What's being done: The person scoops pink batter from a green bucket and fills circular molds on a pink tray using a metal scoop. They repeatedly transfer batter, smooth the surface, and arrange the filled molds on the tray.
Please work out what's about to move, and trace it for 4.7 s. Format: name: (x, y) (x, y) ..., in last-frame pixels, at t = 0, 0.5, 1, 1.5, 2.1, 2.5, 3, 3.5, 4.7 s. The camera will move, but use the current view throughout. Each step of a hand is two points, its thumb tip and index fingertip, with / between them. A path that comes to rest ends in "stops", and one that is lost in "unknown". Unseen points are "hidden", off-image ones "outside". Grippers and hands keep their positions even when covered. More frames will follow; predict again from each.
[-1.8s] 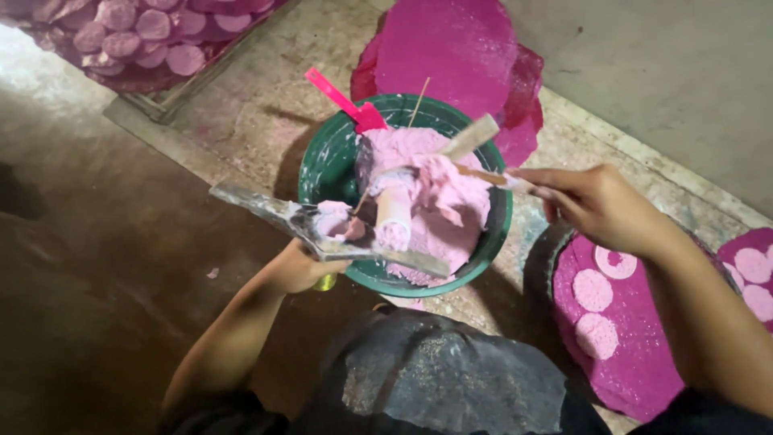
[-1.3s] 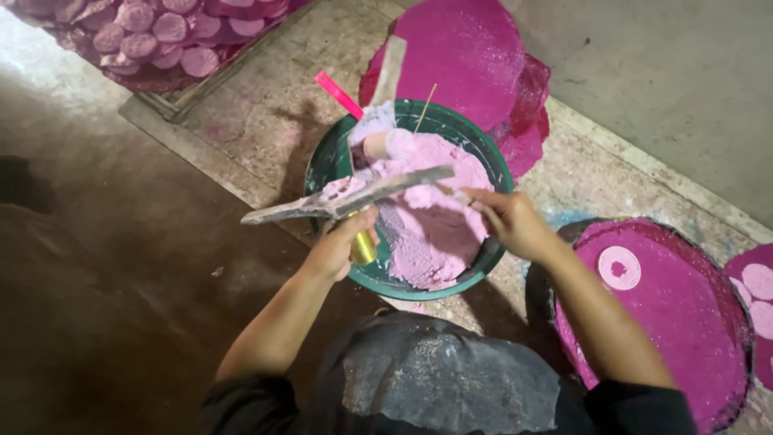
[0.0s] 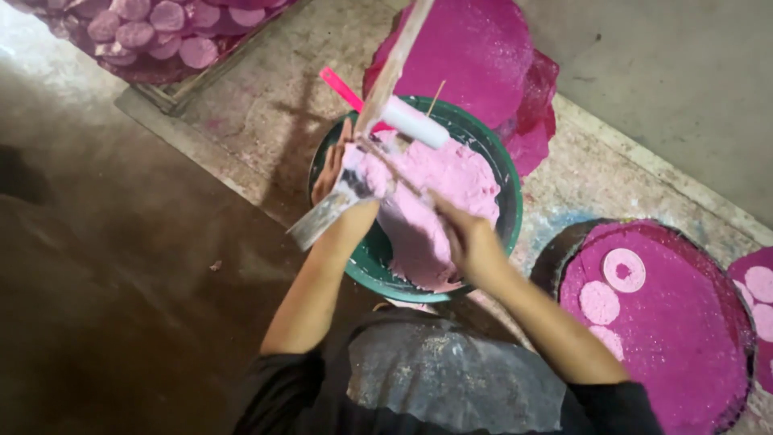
metal press half with brass barrel: (360, 184) (371, 171) (388, 179) (382, 192) (375, 186) (394, 184) (396, 199) (336, 172) (710, 332)
press handle with white plunger: (380, 97) (382, 93) (418, 116) (410, 148) (405, 116) (411, 99) (434, 145) (374, 104) outside
narrow metal spatula: (402, 176) (413, 201) (446, 201) (456, 208) (426, 184) (431, 184) (432, 210) (435, 268) (437, 247)
left hand: (378, 166)/(354, 130) (386, 169)/(344, 110) (399, 166)/(387, 120) (401, 203)/(401, 167) (402, 183)/(381, 139) (409, 191)/(393, 152) (406, 197)/(402, 149) (363, 193)/(362, 183) (702, 364)/(720, 340)
right hand: (446, 230)/(435, 197) (436, 233)/(429, 207) (476, 215)/(463, 204) (524, 229)/(511, 215) (480, 221)/(465, 192) (461, 221)/(454, 198) (456, 224)/(453, 214) (475, 258)/(455, 227) outside/(711, 387)

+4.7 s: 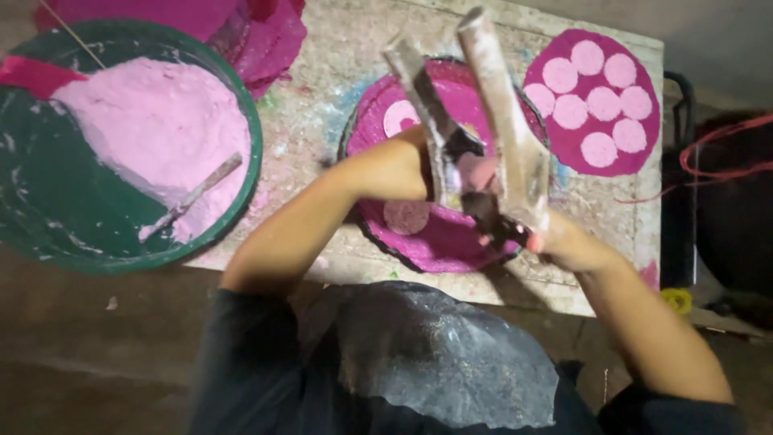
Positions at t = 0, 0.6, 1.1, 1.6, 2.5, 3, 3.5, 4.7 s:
metal press half with brass barrel: (449, 151) (485, 171) (418, 199) (402, 161) (460, 151) (518, 186) (521, 197) (427, 132)
press handle with white plunger: (517, 163) (537, 178) (460, 181) (436, 150) (496, 163) (554, 210) (557, 220) (459, 107)
thin white ring mold: (407, 122) (407, 122) (407, 122) (407, 122) (407, 122) (392, 170) (394, 173) hidden
round tray with magenta liner: (441, 167) (446, 182) (446, 161) stops
left hand: (450, 188)/(463, 154) (356, 179)/(342, 146) (364, 87)/(393, 73) (355, 64)/(365, 68) (376, 193)/(380, 167) (373, 195)/(385, 161) (389, 207)/(393, 138) (366, 20)/(396, 21)
right hand: (532, 245)/(483, 203) (535, 234)/(501, 215) (499, 220)/(470, 247) (465, 177)/(458, 216) (503, 201)/(469, 202) (543, 253)/(506, 222) (539, 259)/(512, 227) (487, 136)/(470, 178)

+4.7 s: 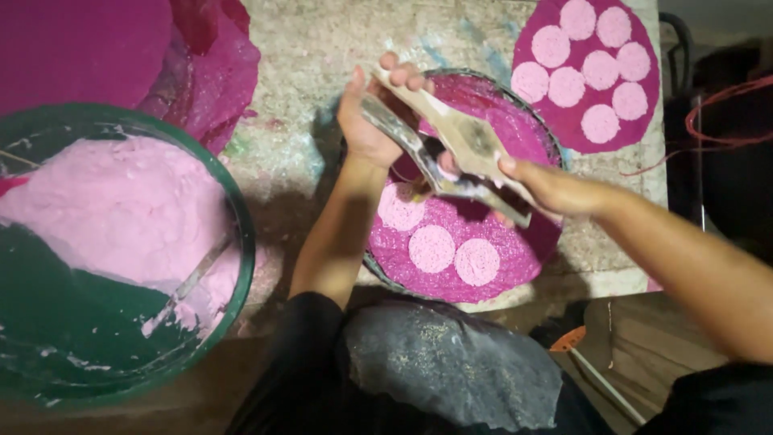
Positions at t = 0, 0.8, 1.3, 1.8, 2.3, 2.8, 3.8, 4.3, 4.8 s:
metal press half with brass barrel: (437, 173) (431, 143) (407, 155) (425, 146) (448, 119) (570, 175) (552, 196) (453, 202) (455, 204)
press handle with white plunger: (469, 141) (457, 127) (431, 133) (448, 121) (486, 124) (598, 195) (582, 211) (475, 185) (474, 187)
thin white ring mold: hidden (415, 158) (415, 158) (415, 158) (415, 158) (413, 157) (447, 202) stops
left hand: (350, 66)/(385, 62) (359, 56)/(374, 63) (331, 52)/(354, 61) (348, 36)/(371, 43) (387, 107)/(386, 80) (425, 179)/(397, 113) (431, 222)/(432, 192) (380, 103)/(397, 126) (390, 114)/(397, 135)
right hand: (501, 164)/(483, 200) (486, 141)/(497, 173) (463, 145)/(468, 185) (476, 134)/(483, 170) (510, 167)/(482, 174) (598, 239)/(553, 206) (587, 252)/(537, 243) (509, 193)/(516, 229) (506, 197)/(514, 216)

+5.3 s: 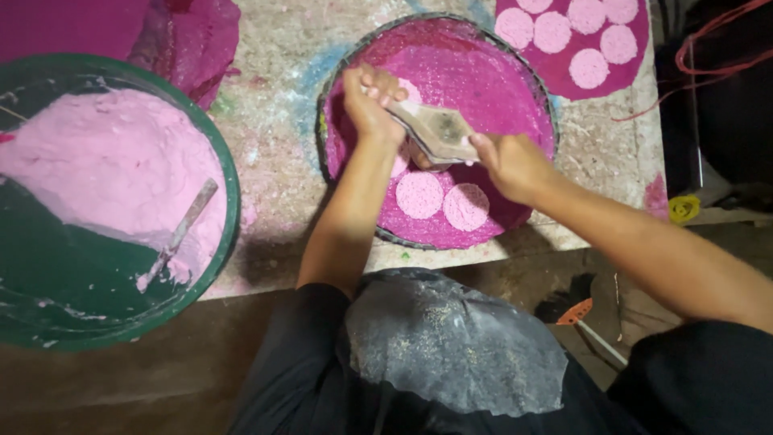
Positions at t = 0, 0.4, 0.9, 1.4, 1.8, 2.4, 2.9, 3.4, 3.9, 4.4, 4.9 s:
metal press half with brass barrel: (429, 151) (504, 117) (456, 336) (93, 317) (127, 281) (80, 304) (38, 301) (14, 307) (28, 297) (3, 305) (44, 281)
press handle with white plunger: (443, 129) (530, 86) (491, 330) (354, 308) (122, 208) (71, 188) outside outside outside outside (3, 165)
narrow metal spatula: (180, 233) (180, 233) (180, 233) (180, 233) (180, 233) (180, 233) (180, 233) (184, 242) (188, 251) (193, 261) (109, 214)
left hand: (362, 60)/(365, 80) (461, 50)/(462, 67) (486, 338)/(495, 321) (195, 362)/(224, 345) (173, 295)/(182, 277) (127, 301)/(126, 291) (86, 281)/(75, 271) (38, 268)/outside (49, 263)/(16, 267) (22, 266)/outside (73, 244)/outside
right hand: (476, 133)/(486, 161) (561, 133)/(592, 119) (536, 327)/(523, 285) (387, 265)/(387, 241) (122, 135)/(46, 98) (109, 233)/(47, 257) (164, 191)/(111, 175) (164, 191)/(115, 178) (183, 208)/(193, 206) (248, 228)/(232, 231) (203, 166)/(192, 157)

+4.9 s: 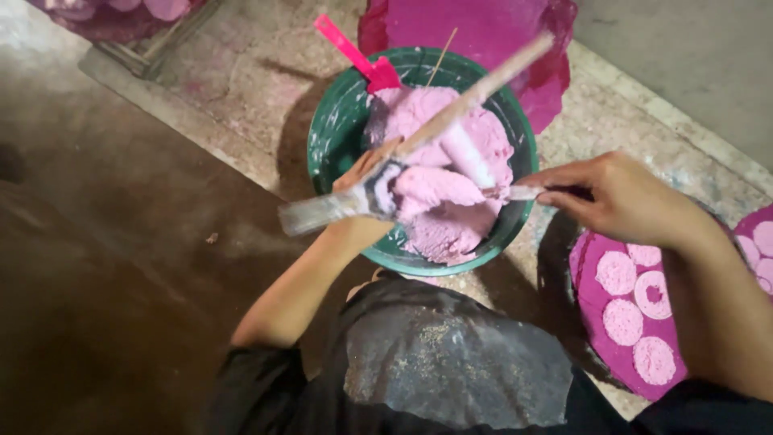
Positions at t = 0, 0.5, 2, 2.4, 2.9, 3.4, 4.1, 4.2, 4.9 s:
metal press half with brass barrel: (380, 193) (378, 190) (373, 193) (341, 166) (335, 149) (304, 97) (531, 312) (562, 362) (715, 364)
press handle with white plunger: (444, 121) (420, 131) (441, 136) (384, 88) (373, 29) (331, 10) (670, 416) outside outside
narrow metal spatula: (489, 193) (476, 203) (429, 188) (456, 175) (438, 188) (419, 218) (430, 234) stops
left hand: (415, 185)/(405, 144) (398, 197)/(396, 170) (394, 187)/(396, 148) (378, 167)/(367, 147) (373, 141)/(349, 98) (337, 107)/(329, 97) (554, 344)/(543, 312) (584, 385)/(596, 357) (728, 235)/outside
right hand: (550, 205)/(535, 192) (542, 232)/(516, 208) (520, 205)/(511, 196) (531, 208)/(509, 185) (452, 211)/(435, 178) (451, 232)/(433, 211) (660, 409)/(698, 420) (638, 433)/outside outside/(688, 384)

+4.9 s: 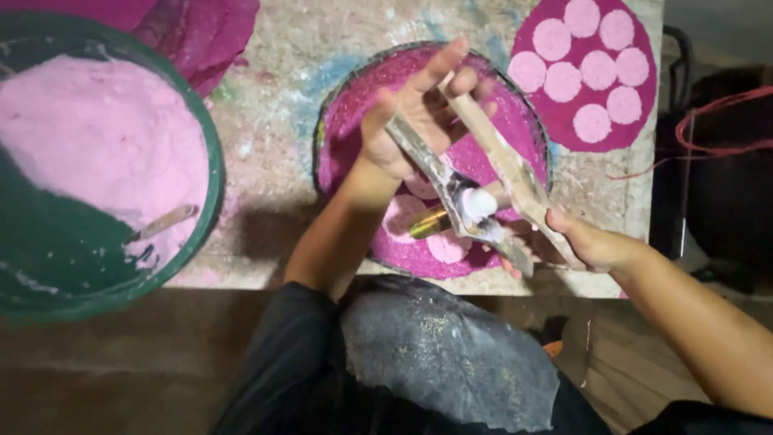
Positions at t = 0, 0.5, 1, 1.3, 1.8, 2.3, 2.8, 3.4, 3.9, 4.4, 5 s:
metal press half with brass barrel: (465, 205) (446, 164) (462, 152) (480, 145) (540, 190) (565, 212) (571, 217) (613, 232) (611, 199) (588, 197) (431, 199)
press handle with white plunger: (517, 179) (485, 158) (505, 146) (525, 150) (580, 220) (603, 244) (605, 253) (652, 274) (642, 249) (622, 241) (462, 171)
thin white ring mold: (426, 176) (426, 176) (426, 176) (426, 176) (427, 171) (425, 168) (453, 172) (477, 188) (477, 188) (398, 182) (388, 176)
left hand: (372, 93)/(465, 40) (396, 60)/(412, 65) (414, 58)/(437, 81) (410, 183)/(409, 127) (430, 199)/(420, 128) (425, 198)/(419, 129) (449, 204)/(442, 131) (353, 222)/(312, 187) (312, 111)/(307, 96) (390, 181)/(395, 163) (322, 98)/(368, 96)
right hand: (554, 208)/(499, 219) (517, 189)/(503, 231) (533, 184)/(504, 214) (538, 201)/(498, 209) (559, 265)/(521, 223) (582, 286)/(548, 231) (589, 290)/(542, 233) (613, 309)/(580, 241) (613, 278)/(568, 214) (599, 273)/(548, 218) (494, 186)/(472, 223)

